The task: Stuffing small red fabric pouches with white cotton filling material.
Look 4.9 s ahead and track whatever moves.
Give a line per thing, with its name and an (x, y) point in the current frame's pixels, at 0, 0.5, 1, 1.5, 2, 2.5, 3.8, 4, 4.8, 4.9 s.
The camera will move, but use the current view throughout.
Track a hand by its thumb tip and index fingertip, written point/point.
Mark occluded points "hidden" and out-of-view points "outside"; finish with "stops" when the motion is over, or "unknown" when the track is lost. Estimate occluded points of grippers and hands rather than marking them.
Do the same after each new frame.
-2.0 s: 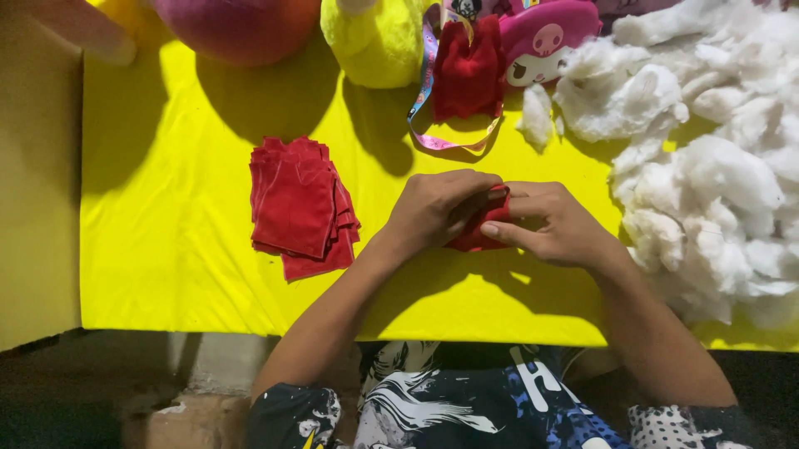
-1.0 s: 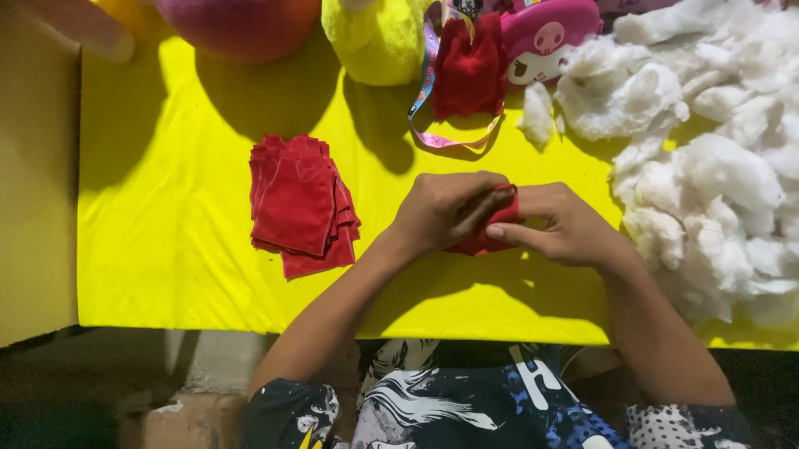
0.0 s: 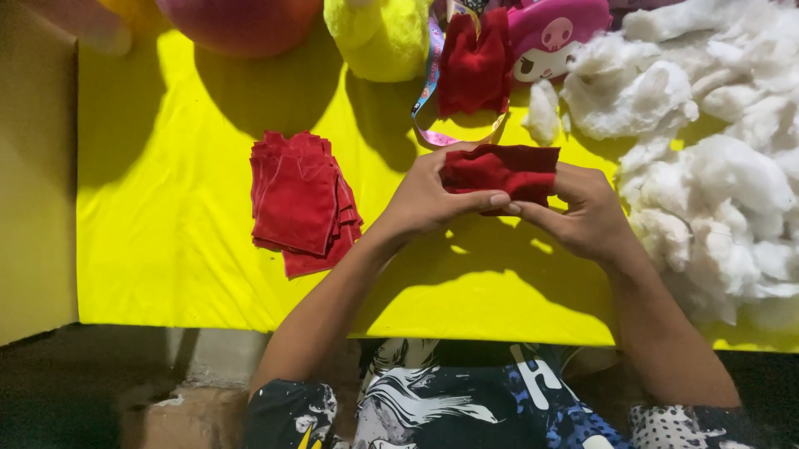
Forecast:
red fabric pouch: (501, 176) (498, 174) (496, 170) (500, 181) (497, 171) (493, 166) (475, 156) (482, 183) (467, 215) (467, 215)
white cotton tuft: (542, 112) (542, 112) (542, 112) (542, 112) (542, 112) (542, 112) (542, 112) (541, 108) (509, 199) (504, 190)
left hand: (505, 204)/(497, 155) (504, 197)/(497, 167) (500, 192)/(492, 162) (502, 204)/(497, 175) (501, 192)/(495, 165) (498, 182)/(494, 155) (463, 158)/(438, 103) (477, 177)/(464, 141) (503, 200)/(510, 170) (494, 187)/(505, 164)
right hand: (509, 203)/(504, 192) (509, 200)/(509, 200) (507, 205)/(511, 192) (513, 211)/(512, 223) (505, 207)/(509, 208) (508, 203)/(505, 200) (564, 139)/(567, 118) (543, 151)/(539, 128) (522, 185)/(522, 169) (514, 198)/(521, 164)

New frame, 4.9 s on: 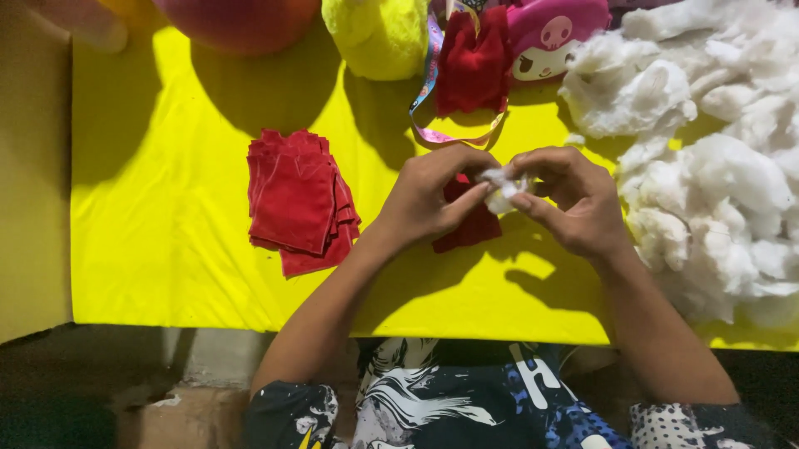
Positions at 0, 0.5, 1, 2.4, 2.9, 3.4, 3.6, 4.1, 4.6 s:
red fabric pouch: (466, 217) (466, 217) (466, 217) (466, 217) (466, 217) (471, 220) (467, 220) (466, 204) (480, 183)
white cotton tuft: (503, 190) (541, 159) (557, 115) (531, 121) stops
small white cotton wad: hidden (465, 163) (487, 168) (502, 173) (508, 170) (514, 173) (521, 175) (520, 166) (531, 154)
left hand: (493, 187)/(504, 163) (467, 158)/(480, 143) (475, 175)/(497, 152) (489, 179)/(498, 170) (494, 181)/(502, 156) (479, 209)/(473, 176) (480, 206)/(453, 181) (467, 216)/(463, 183) (457, 184)/(488, 140)
right hand: (514, 197)/(520, 163) (549, 152)/(552, 140) (565, 138)/(585, 99) (505, 181)/(504, 164) (515, 172)/(514, 161) (525, 174)/(515, 164) (535, 169)/(518, 164) (536, 168)/(522, 153) (549, 160)/(550, 138)

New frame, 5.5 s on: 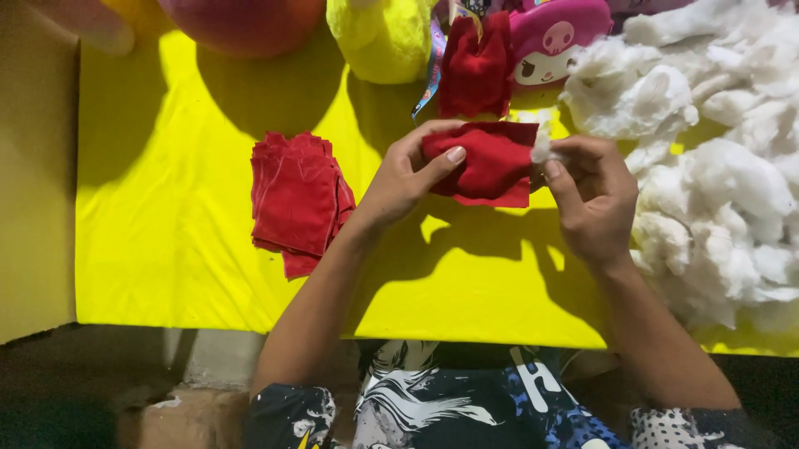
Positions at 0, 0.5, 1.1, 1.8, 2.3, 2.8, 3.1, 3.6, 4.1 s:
red fabric pouch: (482, 162) (480, 164) (480, 165) (482, 166) (483, 168) (484, 170) (489, 178) stops
left hand: (462, 155)/(467, 123) (479, 171)/(474, 134) (482, 171)/(477, 134) (489, 178)/(485, 141) (490, 185)/(486, 141) (493, 187)/(492, 141) (496, 195)/(497, 150) (499, 188)/(498, 150) (497, 188)/(496, 146)
right hand: (552, 164)/(556, 145) (556, 161)/(559, 148) (549, 164)/(571, 147) (546, 163)/(560, 149) (541, 166)/(550, 160) (515, 178)/(523, 160) (516, 199)/(501, 168) (527, 188)/(514, 173) (514, 206)/(499, 173)

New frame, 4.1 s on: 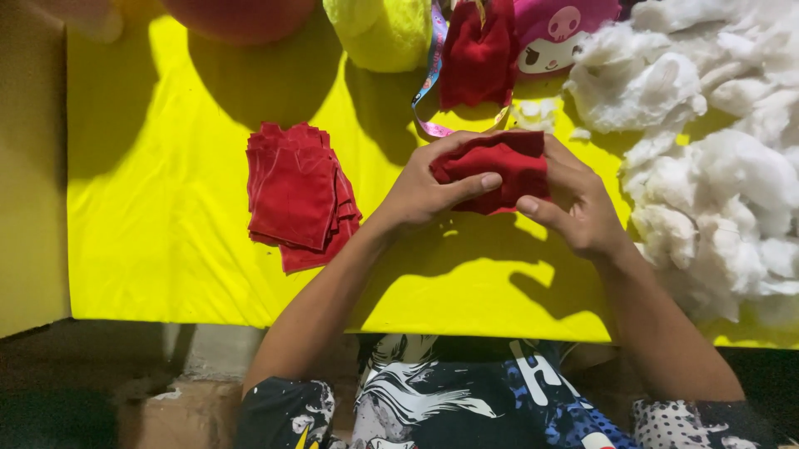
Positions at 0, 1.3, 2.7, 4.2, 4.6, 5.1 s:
red fabric pouch: (492, 171) (477, 173) (472, 141) (484, 152) stops
white cotton tuft: (534, 115) (534, 115) (542, 148) (539, 153) (549, 155) (541, 158)
left hand: (500, 183)/(499, 139) (492, 155)/(489, 139) (468, 141)/(446, 86) (492, 159)/(458, 90) (500, 164)/(464, 89) (501, 167)/(466, 88)
right hand: (517, 201)/(502, 168) (505, 193)/(495, 176) (541, 160)/(552, 156) (532, 162)/(540, 148) (535, 166)/(547, 140) (534, 166)/(535, 152)

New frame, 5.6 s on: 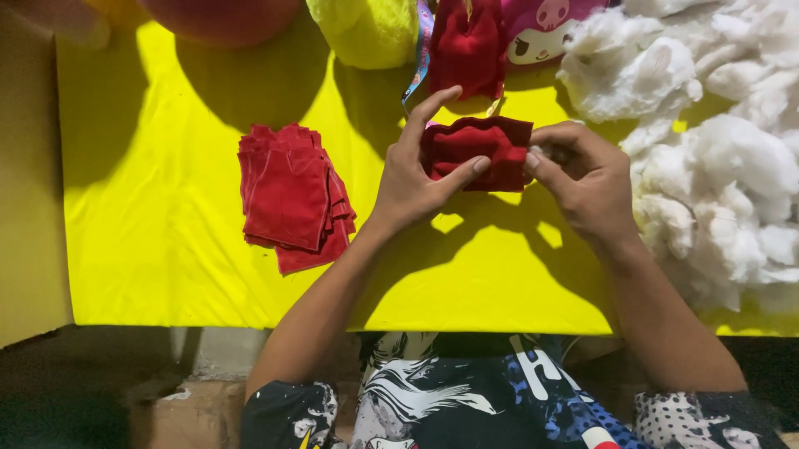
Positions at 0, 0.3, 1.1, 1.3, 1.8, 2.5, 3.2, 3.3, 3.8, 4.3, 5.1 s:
red fabric pouch: (478, 153) (477, 154) (476, 153) (480, 158) (490, 156) (483, 152) (486, 162) (488, 161) (490, 177) (483, 171) (481, 168)
left hand: (495, 163)/(462, 82) (490, 162)/(457, 86) (495, 172)/(467, 96) (493, 173)/(474, 106) (491, 173)/(484, 114) (499, 167)/(473, 100) (487, 170)/(459, 96) (487, 173)/(475, 125) (497, 188)/(494, 160) (491, 183)/(489, 149) (495, 185)/(487, 155)
right hand: (533, 159)/(533, 135) (532, 145)/(529, 146) (514, 165)/(511, 141) (520, 161)/(519, 151) (528, 158)/(536, 147) (515, 157)/(533, 147) (511, 168)/(510, 169) (518, 163)/(514, 169) (509, 189)/(512, 192) (497, 194)/(501, 179) (496, 191)/(498, 181)

